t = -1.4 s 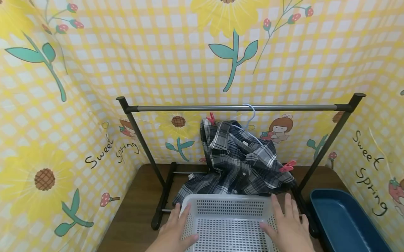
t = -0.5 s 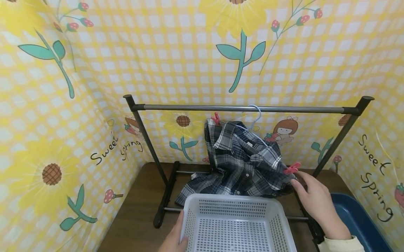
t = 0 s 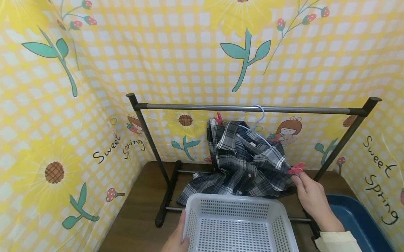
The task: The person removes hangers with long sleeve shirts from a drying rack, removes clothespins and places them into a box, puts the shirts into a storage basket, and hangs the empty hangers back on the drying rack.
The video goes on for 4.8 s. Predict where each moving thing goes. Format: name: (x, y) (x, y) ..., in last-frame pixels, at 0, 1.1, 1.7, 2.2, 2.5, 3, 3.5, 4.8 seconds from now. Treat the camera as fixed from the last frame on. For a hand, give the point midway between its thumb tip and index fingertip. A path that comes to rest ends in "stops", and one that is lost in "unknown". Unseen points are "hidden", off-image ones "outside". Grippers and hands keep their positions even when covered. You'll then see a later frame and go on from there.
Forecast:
dark plaid shirt: (246, 162) (249, 165) (251, 163) (252, 162) (252, 163) (251, 165) (246, 176) (244, 198)
light blue hanger: (256, 130) (254, 133) (254, 128) (256, 124) (255, 126) (251, 133) (239, 148) (234, 180)
red clothespin: (297, 169) (303, 165) (306, 162) (312, 161) (312, 162) (311, 166) (305, 175) (303, 191)
red clothespin: (219, 118) (214, 126) (215, 123) (216, 120) (214, 122) (210, 128) (197, 148) (190, 189)
left hand: (181, 222) (180, 222) (180, 222) (180, 222) (180, 221) (180, 222) (180, 221) (181, 193)
right hand: (286, 174) (294, 171) (298, 169) (304, 170) (304, 170) (302, 173) (296, 181) (294, 199)

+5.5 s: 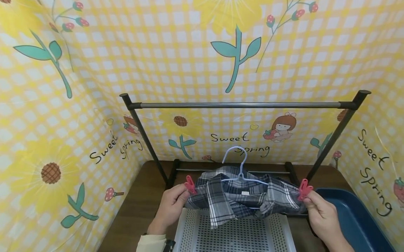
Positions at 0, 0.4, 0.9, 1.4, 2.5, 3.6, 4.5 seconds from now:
red clothespin: (304, 189) (305, 190) (305, 198) (307, 198) (328, 193) (345, 196) (344, 205)
right hand: (293, 194) (298, 190) (293, 190) (301, 192) (324, 194) (334, 194) (334, 205)

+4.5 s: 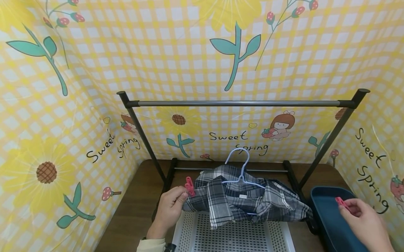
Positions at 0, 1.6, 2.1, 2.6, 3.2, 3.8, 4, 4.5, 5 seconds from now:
dark plaid shirt: (242, 199) (242, 200) (243, 200) (243, 200) (242, 201) (242, 201) (241, 200) (237, 200) (223, 204)
light blue hanger: (242, 180) (242, 182) (243, 183) (243, 182) (242, 183) (242, 182) (242, 182) (244, 181) (247, 170)
red clothespin: (342, 204) (329, 202) (328, 205) (326, 209) (329, 215) stops
right hand: (332, 203) (320, 206) unknown

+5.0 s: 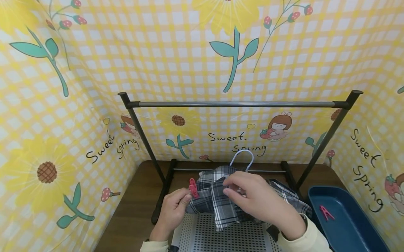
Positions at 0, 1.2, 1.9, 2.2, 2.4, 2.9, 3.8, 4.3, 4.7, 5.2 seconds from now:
dark plaid shirt: (224, 203) (254, 194) (253, 194) (254, 194) (254, 194) (254, 195) (264, 197) (268, 197) (221, 202) (227, 200)
light blue hanger: (247, 169) (248, 183) (247, 182) (247, 181) (247, 181) (246, 182) (249, 178) (250, 171) (252, 162) (248, 155)
red clothespin: (193, 188) (194, 188) (191, 191) (191, 191) (192, 190) (193, 186) (204, 184) (208, 175) (218, 168) (230, 165)
right hand: (216, 189) (183, 186) (185, 189) (185, 189) (185, 188) (181, 190) (199, 188) (205, 181) (216, 166) (226, 166)

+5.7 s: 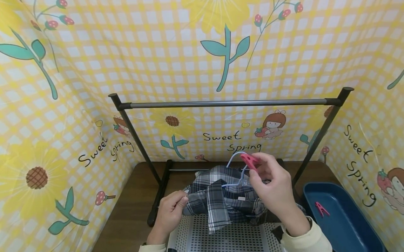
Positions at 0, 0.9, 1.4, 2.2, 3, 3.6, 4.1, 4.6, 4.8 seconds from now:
light blue hanger: (241, 182) (241, 183) (241, 182) (241, 182) (241, 183) (241, 183) (241, 182) (231, 173) (233, 176)
red clothespin: (250, 162) (294, 166) (311, 174) (338, 192) (337, 222) (338, 228) (340, 235) stops
left hand: (180, 199) (180, 198) (180, 199) (180, 200) (180, 200) (179, 200) (179, 198) (172, 194) (173, 194)
right hand: (244, 163) (283, 167) (298, 173) (323, 189) (326, 226) unknown

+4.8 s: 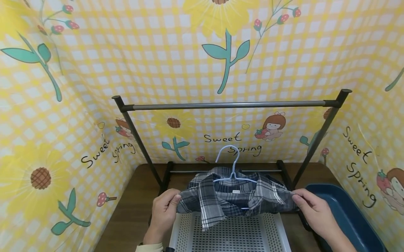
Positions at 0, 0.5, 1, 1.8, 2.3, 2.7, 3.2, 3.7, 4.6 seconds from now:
light blue hanger: (234, 176) (230, 172) (227, 172) (219, 173) (215, 175) (213, 178) (211, 181) (204, 182) (204, 186)
left hand: (174, 195) (175, 194) (179, 196) (183, 194) (188, 192) (188, 193) (190, 193) (185, 191) (181, 193)
right hand: (284, 194) (282, 194) (280, 191) (274, 188) (269, 189) (267, 190) (267, 192) (287, 185) (286, 188)

